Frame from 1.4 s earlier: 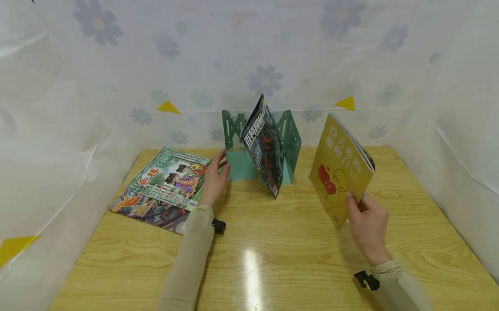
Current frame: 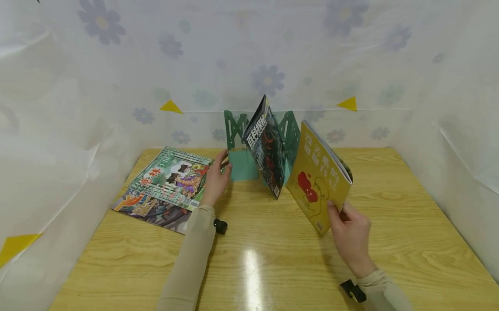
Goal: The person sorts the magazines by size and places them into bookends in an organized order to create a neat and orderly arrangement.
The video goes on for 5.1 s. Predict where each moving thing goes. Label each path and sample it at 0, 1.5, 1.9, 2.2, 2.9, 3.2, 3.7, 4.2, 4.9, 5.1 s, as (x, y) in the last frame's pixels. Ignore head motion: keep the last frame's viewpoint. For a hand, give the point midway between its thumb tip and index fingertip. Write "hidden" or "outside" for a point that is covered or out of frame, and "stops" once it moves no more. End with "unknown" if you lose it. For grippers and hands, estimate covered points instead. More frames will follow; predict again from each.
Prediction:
magazine with yellow back and blue-purple front cover: (318, 178) (303, 161) (300, 156) (298, 153) (294, 149) (292, 146) (288, 144) (286, 140) (281, 141) (279, 141)
right hand: (330, 200) (311, 176) (306, 172) (304, 168) (299, 167) (297, 162) (294, 159) (291, 155) (288, 152) (287, 153)

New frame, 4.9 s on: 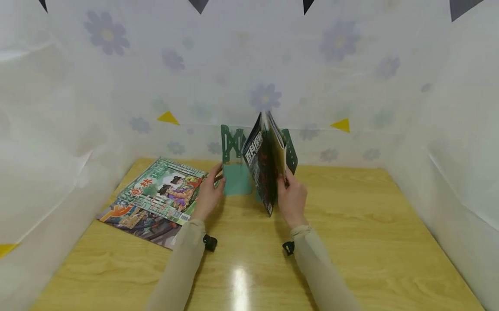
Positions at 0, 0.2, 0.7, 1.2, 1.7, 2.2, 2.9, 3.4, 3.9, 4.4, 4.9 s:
magazine with yellow back and blue-purple front cover: (278, 156) (275, 156) (275, 156) (271, 158) (265, 158) stops
left hand: (226, 170) (227, 170) (227, 171) (227, 170) (227, 170) (227, 170) (227, 169) (227, 170) (222, 170) (207, 168) (186, 178)
right hand: (284, 168) (283, 168) (282, 169) (279, 171) (274, 172) (269, 174) (270, 176) (287, 175) (294, 167) stops

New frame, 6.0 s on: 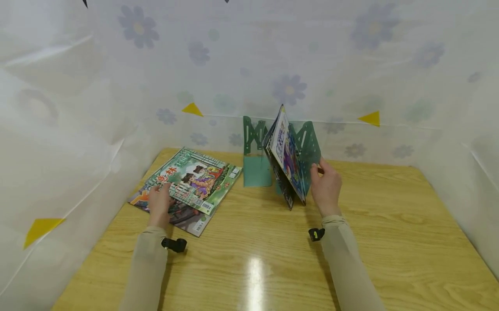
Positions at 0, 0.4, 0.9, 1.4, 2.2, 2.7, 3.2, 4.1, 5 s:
green illustrated magazines: (190, 179) (190, 179) (190, 178) (189, 178) (189, 176) (189, 176) (190, 176) (189, 169) (196, 161)
left hand: (164, 183) (161, 182) (156, 184) (155, 184) (168, 176) (173, 176) (173, 174) (174, 165) (187, 158)

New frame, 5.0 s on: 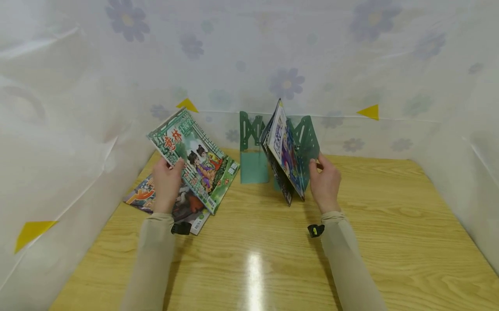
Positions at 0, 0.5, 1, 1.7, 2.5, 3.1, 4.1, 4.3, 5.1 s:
green illustrated magazines: (192, 159) (195, 156) (198, 155) (201, 156) (201, 158) (201, 163) (208, 179) (212, 182) (229, 181)
left hand: (183, 155) (188, 157) (191, 157) (195, 161) (198, 167) (199, 174) (206, 195) (208, 199) (227, 199)

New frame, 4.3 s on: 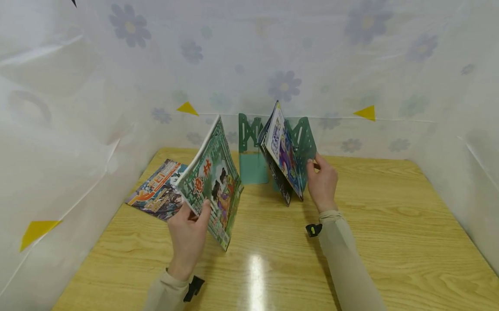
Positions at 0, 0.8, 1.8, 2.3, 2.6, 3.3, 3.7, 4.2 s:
green illustrated magazines: (211, 182) (228, 181) (235, 168) (237, 161) (238, 158) (237, 152) (236, 149) (233, 145)
left hand: (208, 198) (226, 198) (231, 181) (232, 172) (234, 167) (234, 159) (233, 155) (232, 151)

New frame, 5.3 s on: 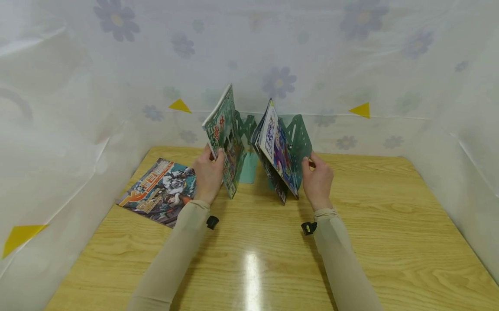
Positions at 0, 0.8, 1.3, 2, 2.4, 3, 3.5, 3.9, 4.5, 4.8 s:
left hand: (223, 144) (225, 141) (225, 148) (196, 169) (177, 176) (158, 192) (144, 201) (138, 204) (136, 206) (140, 202)

